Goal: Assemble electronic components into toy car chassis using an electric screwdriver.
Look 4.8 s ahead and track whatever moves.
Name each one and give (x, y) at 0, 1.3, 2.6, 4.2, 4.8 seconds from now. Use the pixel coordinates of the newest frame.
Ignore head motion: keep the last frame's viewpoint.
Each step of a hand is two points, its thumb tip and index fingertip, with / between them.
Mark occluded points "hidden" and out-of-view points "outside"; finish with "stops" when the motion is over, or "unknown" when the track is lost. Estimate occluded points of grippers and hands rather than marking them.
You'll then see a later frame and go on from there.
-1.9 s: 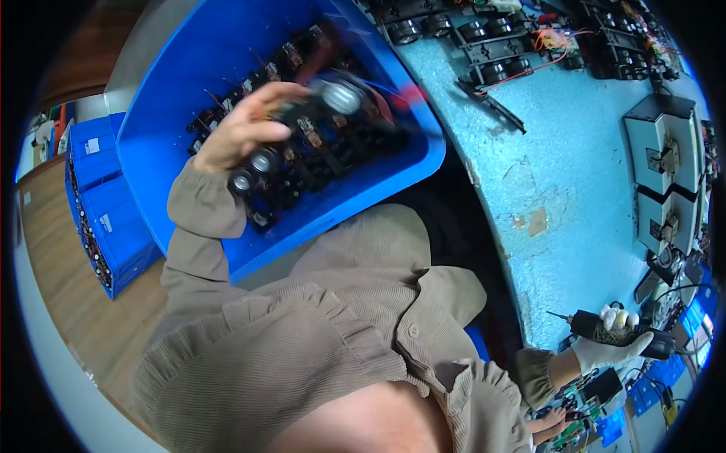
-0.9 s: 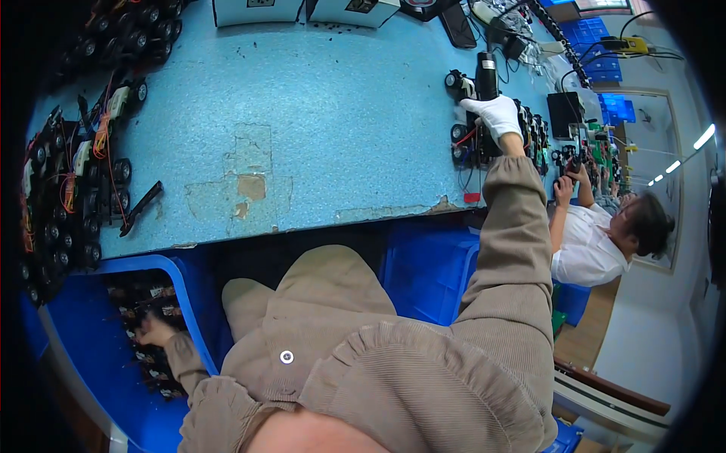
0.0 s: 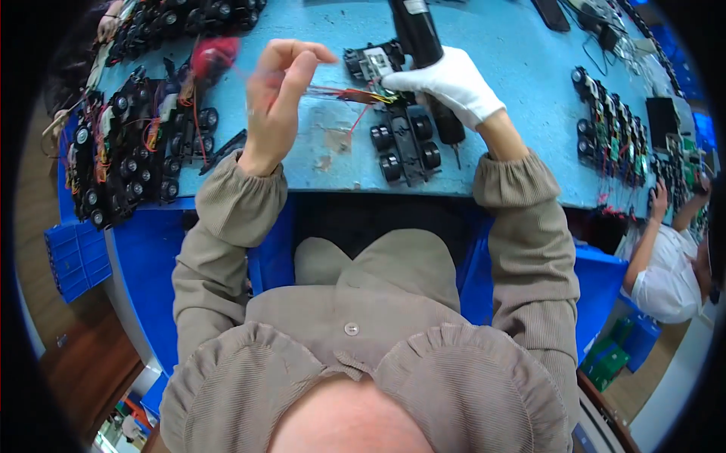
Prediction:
black electric screwdriver: (428, 57) (505, 62) (495, 74) (490, 34) (437, 19)
black toy car chassis with wiring: (392, 113) (394, 107) (384, 106) stops
left hand: (329, 82)/(338, 74) (377, 118)/(374, 119) (385, 111)/(341, 75) (380, 107)/(356, 52) (381, 105)/(353, 54)
right hand: (383, 82)/(402, 77) (495, 32)/(483, 50) (472, 131)/(464, 116) (571, 3)/(495, 0) (450, 1)/(419, 12)

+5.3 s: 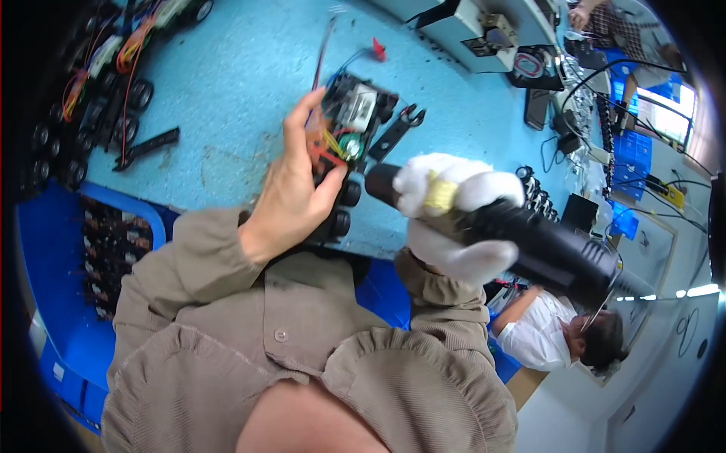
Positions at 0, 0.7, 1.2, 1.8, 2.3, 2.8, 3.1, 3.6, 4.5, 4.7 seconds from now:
black electric screwdriver: (499, 230) (548, 185) (611, 90) (580, 171) (493, 203) (486, 156) (476, 213) outside (534, 185) (519, 176)
left hand: (342, 170)/(318, 94) (374, 108)/(390, 89) (373, 114)/(381, 97) (376, 111)/(386, 94) (384, 110)/(393, 92) (375, 108)/(388, 90) (360, 116)/(371, 98) (354, 128)/(352, 112) (358, 184)/(371, 130) (356, 186)/(369, 131)
right hand: (545, 212)/(512, 176) (606, 198)/(577, 162) (599, 52)/(602, 56) (626, 199)/(601, 141) (541, 232)/(484, 150) (462, 150)/(413, 114) (481, 265)/(427, 173) unknown

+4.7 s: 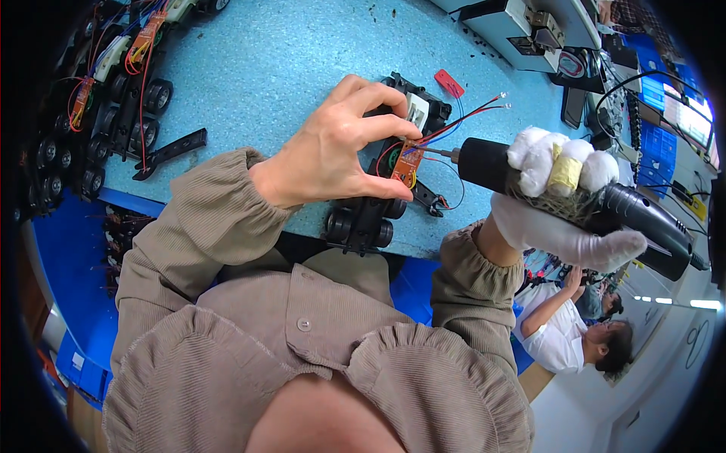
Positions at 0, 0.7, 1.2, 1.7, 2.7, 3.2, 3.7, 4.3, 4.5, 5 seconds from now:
black electric screwdriver: (569, 198) (569, 228) outside (610, 212) outside outside (624, 54) (566, 227) (563, 225) (560, 246)
left hand: (398, 189)/(414, 133) (397, 189)/(412, 140) (391, 198)/(414, 147) (388, 186)/(413, 134) (392, 199)/(413, 141) (393, 199)/(414, 141) (393, 182)/(415, 131) (389, 178)/(418, 129) (390, 175)/(416, 127) (398, 176)/(420, 130)
right hand: (635, 272)/(594, 187) (659, 282)/(600, 165) unknown

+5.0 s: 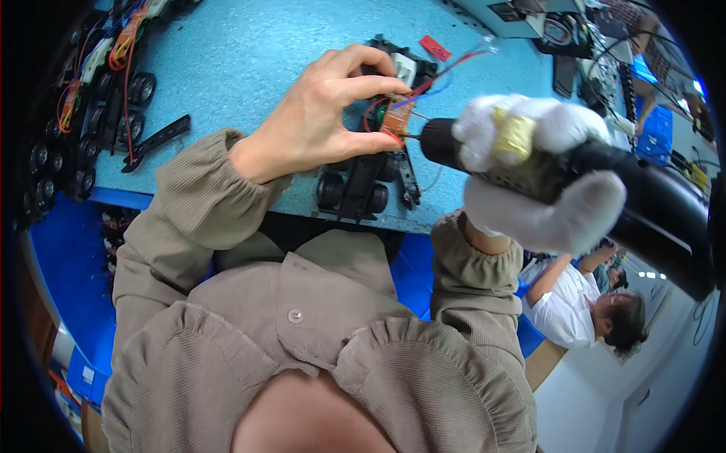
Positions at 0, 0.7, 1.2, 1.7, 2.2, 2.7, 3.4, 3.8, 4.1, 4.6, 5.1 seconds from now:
black electric screwdriver: (567, 181) (582, 156) (552, 113) (507, 144) (464, 105) (483, 118) (455, 113) (477, 87) (492, 114) (489, 162) (523, 205)
black toy car chassis with wiring: (377, 130) (173, 211) (169, 248) hidden hidden hidden hidden hidden hidden hidden hidden
black toy car chassis with wiring: hidden (535, 195) (513, 142) (419, 146) (404, 149) (386, 146) (362, 138) (369, 145) (371, 135) (383, 123) (337, 119)
left hand: (388, 143)/(406, 94) (182, 238)/(153, 170) (162, 246)/(158, 254) (184, 239)/(164, 235) (388, 207)/(427, 210) (370, 193)/(362, 185) (326, 98)/(341, 113) (378, 104)/(377, 112) (354, 54)/(362, 59) (385, 177)/(392, 186) (331, 159)/(339, 149)
right hand: (613, 212)/(559, 130) (557, 147)/(572, 157) (519, 120)/(533, 122) (480, 145)/(484, 144) (423, 111)/(439, 102) (456, 103)/(457, 110) (418, 122)/(423, 114) (416, 116)/(433, 96) (442, 110)/(453, 96) (400, 194)/(429, 168) (540, 197)/(530, 167)

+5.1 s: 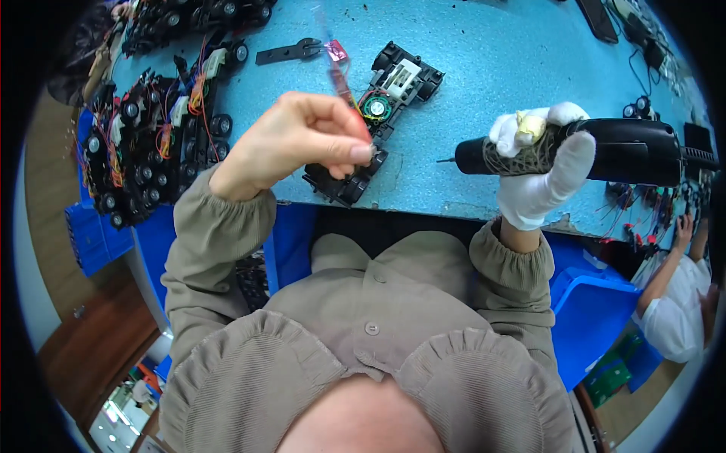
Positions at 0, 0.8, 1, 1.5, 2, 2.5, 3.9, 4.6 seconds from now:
black electric screwdriver: (567, 153) (560, 116) (637, 15) hidden (560, 75) (491, 72) (590, 84) (453, 21)
black toy car chassis with wiring: (374, 122) (377, 115) (399, 133) (402, 121) (406, 118) (405, 120) (422, 119) (414, 123)
left hand: (356, 149)/(365, 142) (359, 123)/(356, 101) (375, 152)/(380, 120) (391, 133)/(388, 102) (401, 123)/(398, 92) (399, 123)/(396, 99) (423, 58)/(421, 38) (411, 69)/(413, 51)
right hand: (578, 135)/(560, 108) (566, 101)/(550, 81) unknown

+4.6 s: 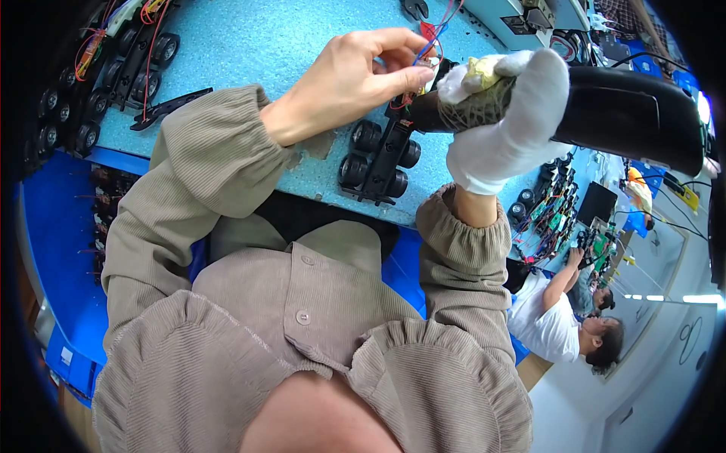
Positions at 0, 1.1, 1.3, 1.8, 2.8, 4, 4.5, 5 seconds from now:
black electric screwdriver: (550, 111) outside (646, 74) (589, 170) (605, 103) (576, 178) (582, 188) (591, 225)
black toy car chassis with wiring: (395, 127) (398, 123) (404, 122) (405, 127) (395, 124) (401, 128) (402, 128) (358, 128)
left hand: (424, 79)/(429, 60) (409, 96)/(403, 86) (420, 128)/(420, 87) (422, 148)/(427, 94) (422, 150)/(420, 97) (398, 143)/(426, 93) (403, 148)/(434, 89) (358, 143)/(332, 66)

